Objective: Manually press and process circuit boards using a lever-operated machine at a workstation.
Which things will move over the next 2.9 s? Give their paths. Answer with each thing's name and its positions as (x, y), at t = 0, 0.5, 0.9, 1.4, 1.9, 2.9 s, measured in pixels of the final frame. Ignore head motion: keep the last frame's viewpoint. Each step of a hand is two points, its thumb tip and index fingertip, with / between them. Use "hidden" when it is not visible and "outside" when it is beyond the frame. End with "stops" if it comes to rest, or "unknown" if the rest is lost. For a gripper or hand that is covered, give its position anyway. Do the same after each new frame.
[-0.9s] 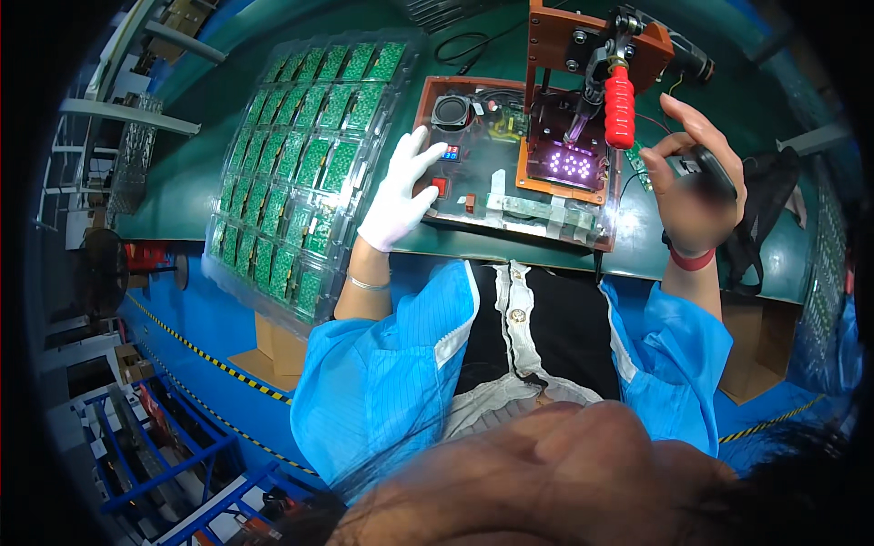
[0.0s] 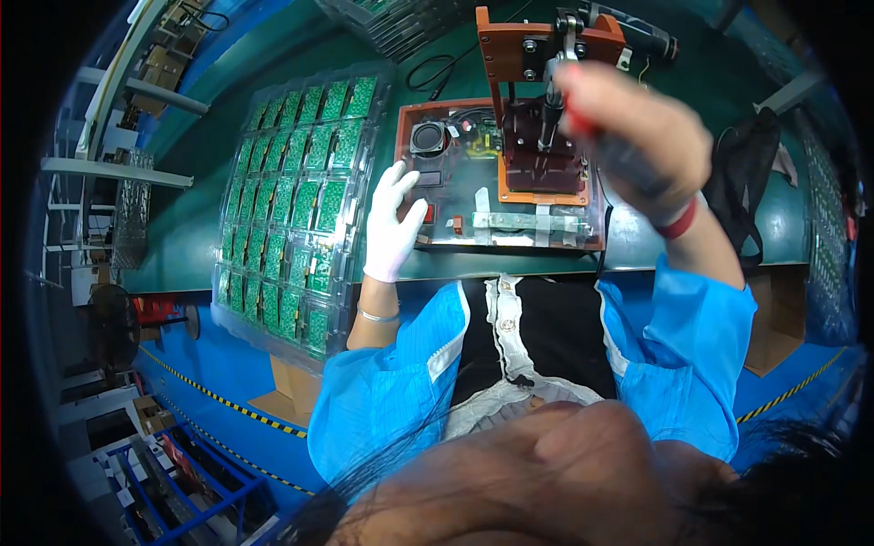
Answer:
small black handheld device: (631, 164) (635, 193) (649, 196) (616, 232) (622, 227) (623, 215)
left hand: (419, 209)/(414, 176) (416, 215)/(408, 174) (419, 202)/(415, 159) (423, 188)/(419, 151) stops
right hand: (567, 129)/(565, 96) (582, 170)/(593, 136) (613, 202)/(627, 168) (599, 237)/(603, 206) (609, 233)/(607, 202) (616, 222)/(609, 198)

